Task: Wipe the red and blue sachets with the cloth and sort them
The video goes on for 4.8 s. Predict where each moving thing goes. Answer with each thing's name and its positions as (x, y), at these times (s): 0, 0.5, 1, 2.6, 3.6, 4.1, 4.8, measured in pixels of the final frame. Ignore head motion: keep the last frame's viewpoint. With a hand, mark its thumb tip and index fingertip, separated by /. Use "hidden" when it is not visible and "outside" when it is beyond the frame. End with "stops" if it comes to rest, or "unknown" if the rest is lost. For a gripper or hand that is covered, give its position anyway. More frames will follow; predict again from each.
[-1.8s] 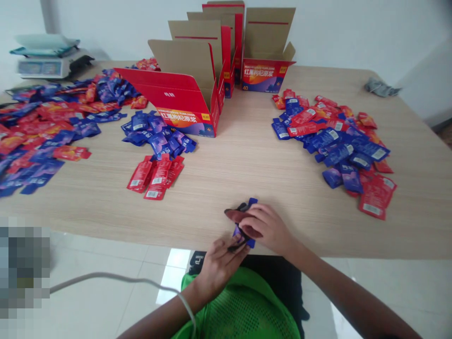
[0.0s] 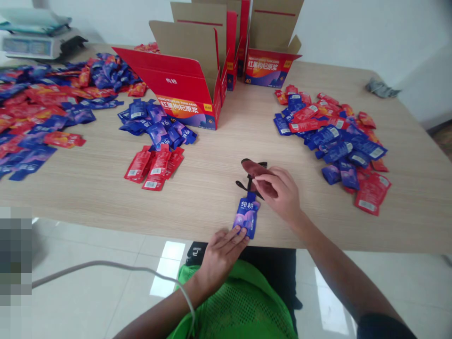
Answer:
dark brown cloth: (257, 177) (241, 197) (293, 204) hidden hidden hidden (290, 211)
blue sachet: (246, 217) (246, 220) (246, 219) (132, 163) (140, 116) (153, 122) (153, 122)
left hand: (238, 248)/(250, 240) (240, 248)/(250, 240) (253, 250)/(249, 222) (127, 169)/(121, 171) (148, 124)/(142, 120) (136, 148)/(133, 141) (224, 187)/(226, 179)
right hand: (255, 187)/(254, 183) (246, 201)/(242, 198) (289, 204)/(295, 199) unknown

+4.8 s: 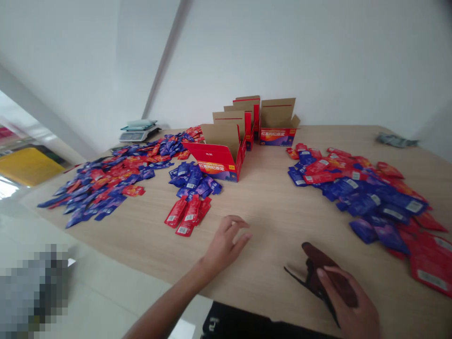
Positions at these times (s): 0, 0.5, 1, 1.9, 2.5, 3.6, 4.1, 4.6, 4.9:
dark brown cloth: (322, 273) (327, 302) (340, 305) (335, 308) (331, 308) (267, 242) (261, 274) (273, 230) (264, 245)
blue sachet: (364, 230) (364, 230) (362, 223) (294, 242) (273, 261) (270, 268) (273, 257) (272, 266) (271, 269)
left hand: (246, 236)/(248, 228) (337, 240)/(341, 236) (378, 238)/(367, 222) (292, 245)/(289, 233) (274, 284)/(277, 263) (273, 316)/(279, 303) (274, 315)/(278, 304) (274, 314)/(278, 300) (274, 314)/(279, 300)
right hand: (320, 275)/(327, 271) (324, 308)/(321, 303) (330, 311)/(323, 300) (336, 314)/(330, 310) (332, 313)/(332, 309) (270, 251)/(268, 248) (266, 277)/(263, 276) (274, 242)/(270, 237) (267, 254)/(265, 251)

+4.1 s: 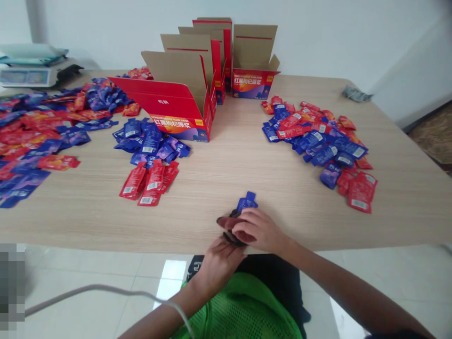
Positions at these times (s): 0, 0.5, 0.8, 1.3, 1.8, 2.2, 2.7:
dark brown cloth: (234, 228) (246, 188) (236, 202) (230, 226) (251, 174) (235, 218) (277, 178)
blue sachet: (245, 211) (244, 218) (243, 221) (245, 210) (244, 216) stops
left hand: (245, 255)/(248, 246) (245, 254)/(249, 243) (245, 254)/(249, 243) (245, 253)/(247, 246) (245, 253)/(249, 243) (245, 253)/(248, 245) (250, 245)/(251, 228)
right hand: (238, 229)/(236, 228) (247, 199)/(243, 194) (240, 209)/(238, 207) (237, 229)/(233, 227) (251, 182)/(248, 179) (237, 223)/(234, 221) (276, 183)/(277, 178)

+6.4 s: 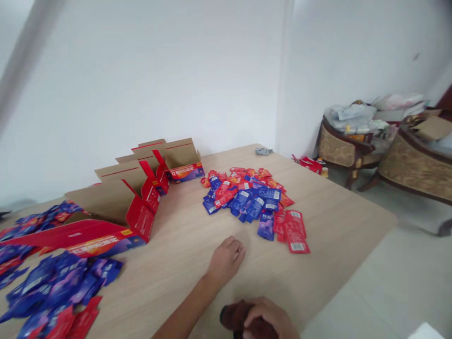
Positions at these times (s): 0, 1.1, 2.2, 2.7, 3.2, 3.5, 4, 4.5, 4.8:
dark brown cloth: hidden (252, 330) (258, 329) outside (189, 302) outside outside (179, 312) outside
blue sachet: (266, 227) (260, 232) outside outside outside outside outside outside outside
left hand: (243, 250)/(244, 253) (266, 232)/(261, 232) outside outside outside outside outside outside outside

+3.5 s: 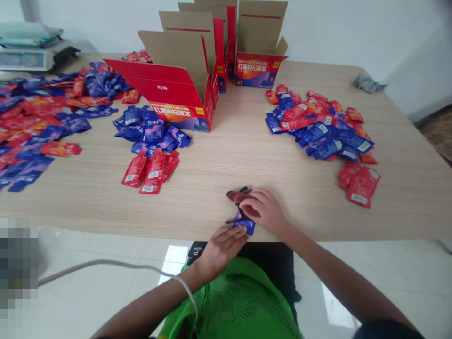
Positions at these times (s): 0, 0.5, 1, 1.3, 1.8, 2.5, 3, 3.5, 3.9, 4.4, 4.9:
dark brown cloth: (241, 201) (232, 226) (255, 185) (238, 207) (239, 204) (269, 168) (302, 197) (308, 195) (307, 197) (244, 220) (263, 182)
blue sachet: (245, 219) (246, 211) (246, 216) (244, 218) (244, 217) (247, 214) (252, 215) (255, 204) (258, 213) (256, 214) (254, 215)
left hand: (240, 245)/(249, 239) (241, 246)/(249, 242) (241, 246)/(250, 239) (241, 245)/(250, 239) (241, 244)/(249, 239) (249, 249)/(251, 235) (258, 203)/(252, 189) (261, 196)/(258, 201) (247, 236)/(255, 235) (246, 249)/(255, 244) (246, 249)/(254, 245)
right hand: (243, 211)/(241, 208) (238, 229)/(235, 229) (254, 194)/(252, 190) (241, 215)/(238, 213) (245, 212)/(240, 209) (270, 173)/(269, 168) (304, 198)/(307, 196) (310, 196)/(311, 194) (308, 197)/(309, 195) (247, 228)/(245, 226) (265, 190)/(263, 186)

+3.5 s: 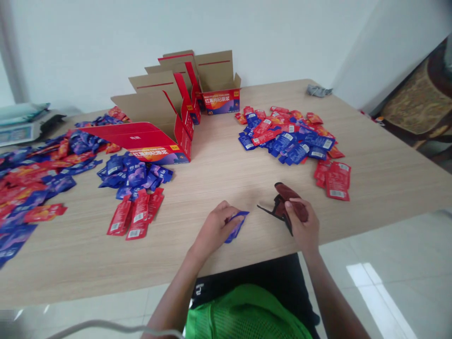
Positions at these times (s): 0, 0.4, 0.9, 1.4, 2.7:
dark brown cloth: (288, 203) (287, 205) (233, 245) (241, 201) (244, 186)
blue sachet: (235, 226) (244, 233) (243, 234) stops
left hand: (241, 217)/(241, 221) (239, 261)/(246, 258) (240, 276)/(248, 268) stops
right hand: (288, 204)/(291, 201) (287, 206)/(290, 203) (237, 252)/(234, 250) (245, 208)/(241, 206) (244, 188)/(244, 185)

